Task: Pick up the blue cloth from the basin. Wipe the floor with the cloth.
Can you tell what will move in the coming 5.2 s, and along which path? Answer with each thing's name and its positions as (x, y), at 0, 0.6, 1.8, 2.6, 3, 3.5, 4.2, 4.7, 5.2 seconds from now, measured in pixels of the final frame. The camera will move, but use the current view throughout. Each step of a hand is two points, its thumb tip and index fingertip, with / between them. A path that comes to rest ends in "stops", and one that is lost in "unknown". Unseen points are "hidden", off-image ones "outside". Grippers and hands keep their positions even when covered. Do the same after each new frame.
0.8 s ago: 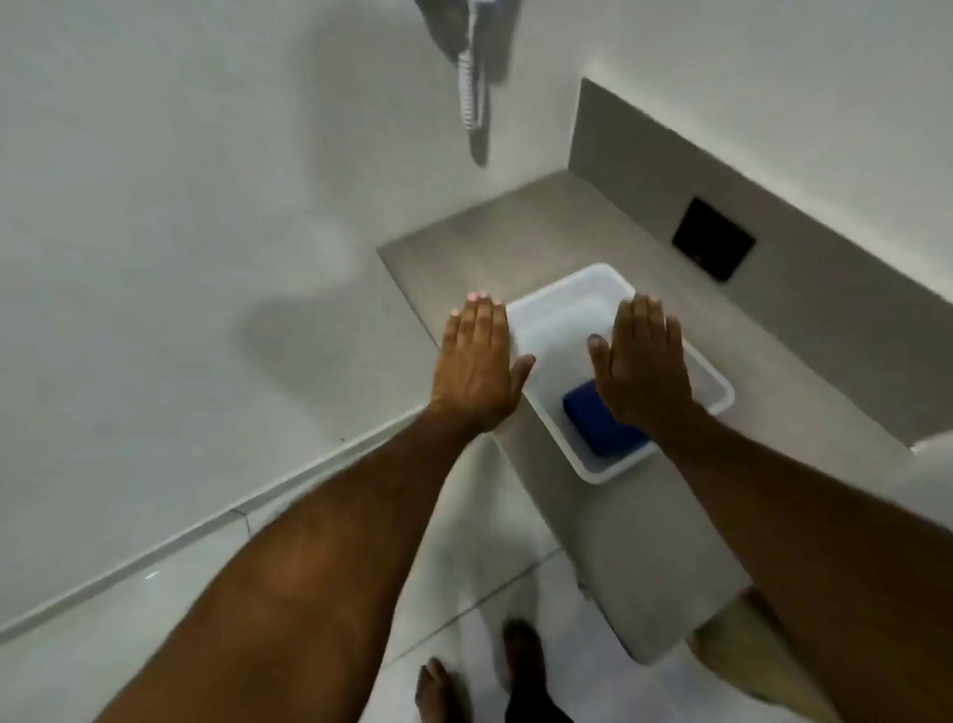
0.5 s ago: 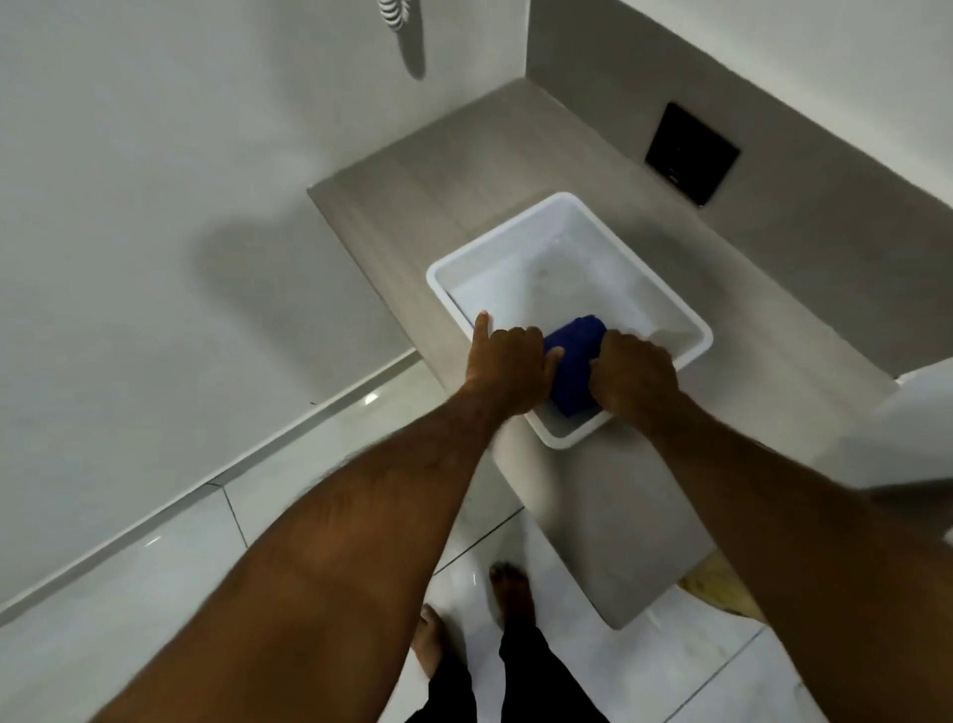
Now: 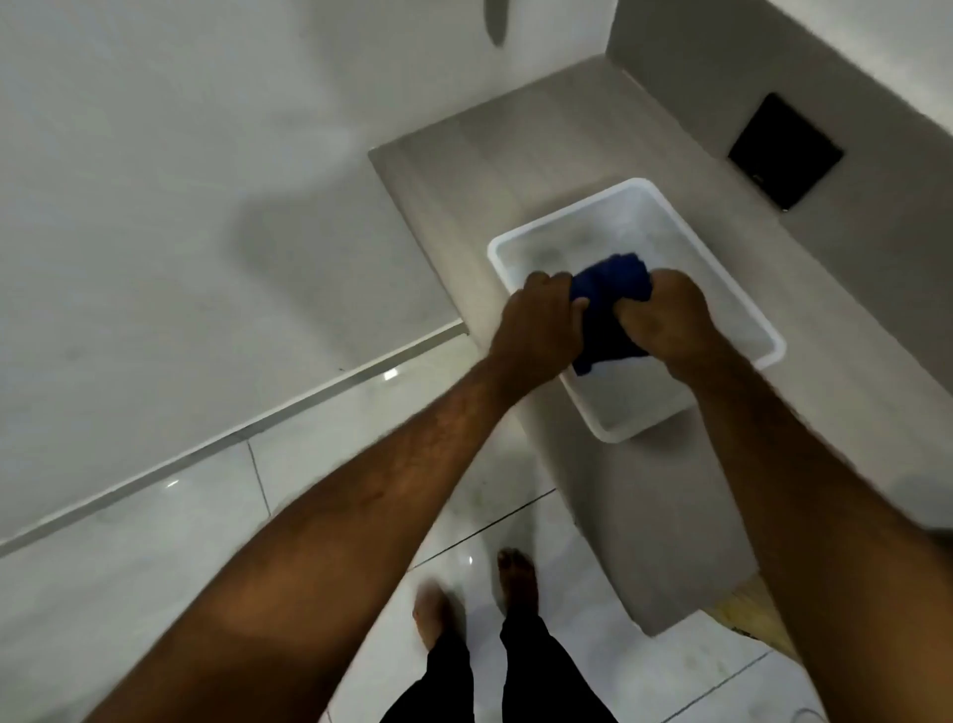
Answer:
blue cloth: (608, 310) (417, 458) (454, 486) (487, 502) (454, 478) (431, 501) (433, 495) (435, 527) (348, 473)
left hand: (579, 293)/(572, 298) (380, 468)/(355, 454) (425, 516)/(401, 498) (421, 516)/(401, 500) (422, 517)/(403, 499) (421, 546)/(387, 503) (421, 545)/(385, 499) (412, 541)/(386, 503) (321, 430)/(356, 447)
right hand: (621, 310)/(627, 302) (436, 460)/(437, 441) (455, 500)/(443, 480) (492, 521)/(477, 499) (451, 493)/(446, 469) (423, 521)/(414, 497) (434, 514)/(421, 494) (437, 520)/(445, 505) (354, 452)/(375, 430)

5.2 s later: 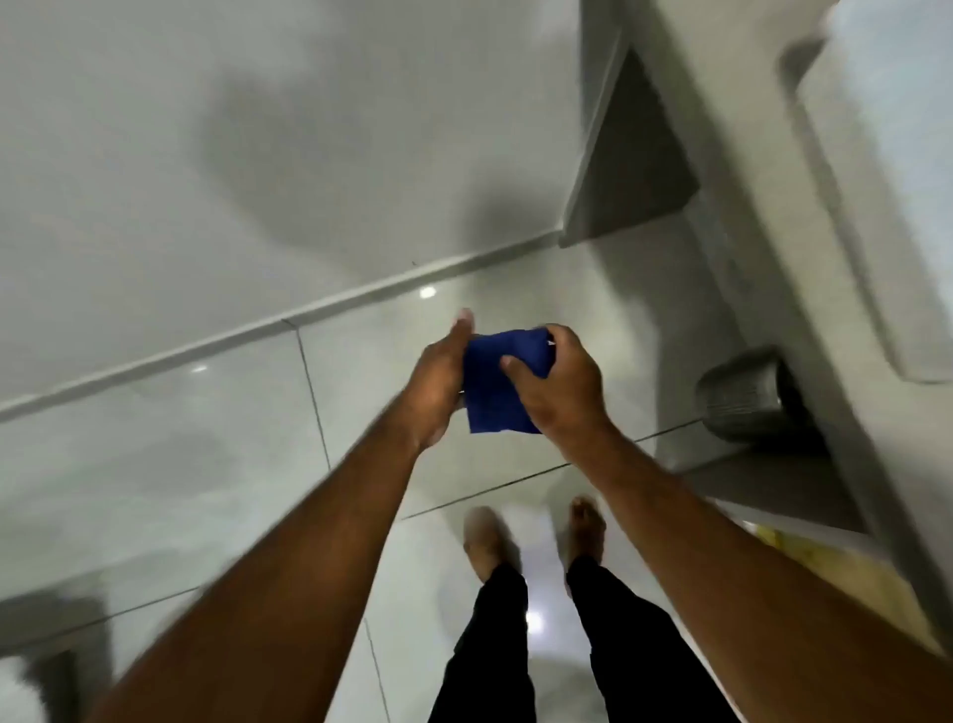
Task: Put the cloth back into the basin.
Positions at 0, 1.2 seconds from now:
blue cloth: (506, 382) outside
left hand: (469, 315)/(504, 349) outside/(939, 249)
right hand: (506, 355)/(531, 330) outside

